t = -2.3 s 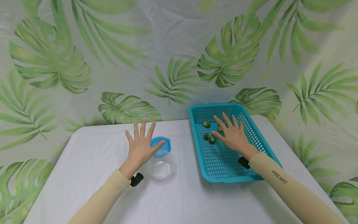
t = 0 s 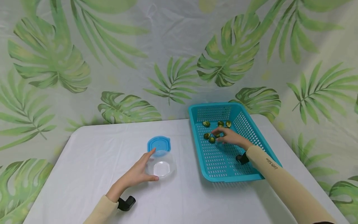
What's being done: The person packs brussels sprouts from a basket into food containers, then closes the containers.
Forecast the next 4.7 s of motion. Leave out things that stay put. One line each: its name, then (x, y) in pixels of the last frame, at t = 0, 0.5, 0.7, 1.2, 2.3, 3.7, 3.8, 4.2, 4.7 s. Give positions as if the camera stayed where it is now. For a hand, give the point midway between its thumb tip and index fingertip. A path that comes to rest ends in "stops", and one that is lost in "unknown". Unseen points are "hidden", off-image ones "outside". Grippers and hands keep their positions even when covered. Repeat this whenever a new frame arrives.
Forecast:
brussels sprout: (212, 140) (212, 140) (212, 140) (213, 137) (181, 142) (169, 170) stops
right hand: (216, 136) (215, 138) (213, 139) (214, 136) (183, 140) (175, 152) (177, 153) (182, 145) (203, 137)

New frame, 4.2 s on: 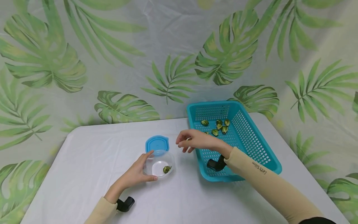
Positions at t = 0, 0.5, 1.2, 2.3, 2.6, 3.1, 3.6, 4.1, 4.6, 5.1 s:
brussels sprout: (244, 156) (244, 156) (244, 156) (244, 156) (244, 157) (238, 148) (224, 140) (204, 135) (182, 138) (170, 149)
right hand: (181, 144) (201, 135) (228, 139) (240, 149) (241, 153) (238, 150) (224, 139) (204, 134) (183, 137) (171, 148)

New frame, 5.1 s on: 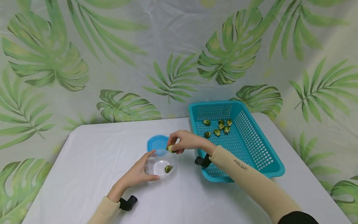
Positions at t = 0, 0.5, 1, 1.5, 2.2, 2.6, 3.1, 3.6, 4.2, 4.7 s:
brussels sprout: (171, 149) (167, 155) (160, 161) stops
right hand: (172, 148) (169, 154) (169, 151) (185, 129) (207, 118) (213, 120) (217, 126) (218, 129) (219, 133) (217, 126)

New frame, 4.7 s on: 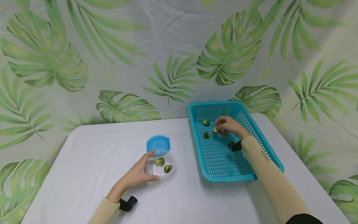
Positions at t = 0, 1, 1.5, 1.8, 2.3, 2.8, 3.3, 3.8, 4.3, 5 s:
brussels sprout: (216, 129) (178, 142) (166, 155) (165, 160) (155, 170) stops
brussels sprout: (206, 134) (206, 134) (206, 134) (206, 134) (206, 134) (206, 134) (206, 134) (206, 134) (207, 134) (207, 125)
right hand: (217, 126) (179, 139) (167, 153) (168, 155) (180, 139) (197, 127) (206, 128) (208, 131) (208, 131) (207, 123)

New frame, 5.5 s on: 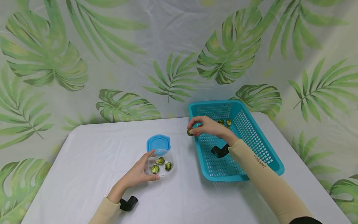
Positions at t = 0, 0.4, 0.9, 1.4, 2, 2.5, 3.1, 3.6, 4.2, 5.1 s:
brussels sprout: (191, 132) (175, 146) (166, 159) (163, 171) stops
brussels sprout: (226, 129) (226, 129) (226, 129) (226, 129) (226, 129) (226, 129) (226, 129) (227, 130) (225, 124) (194, 130)
right hand: (191, 130) (176, 145) (167, 158) (178, 141) (207, 122) (220, 118) (227, 122) (226, 128) (225, 122) (195, 129)

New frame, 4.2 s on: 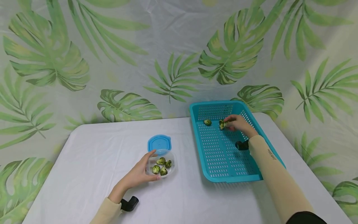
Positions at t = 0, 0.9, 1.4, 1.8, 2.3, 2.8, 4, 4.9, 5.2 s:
brussels sprout: (227, 124) (195, 130) (174, 150) (167, 165) stops
brussels sprout: (222, 126) (222, 126) (222, 126) (222, 126) (222, 126) hidden (222, 126) (216, 117) (203, 122)
right hand: (226, 122) (196, 129) (173, 149) (169, 157) (181, 140) (201, 119) (222, 122) (215, 115) (204, 120)

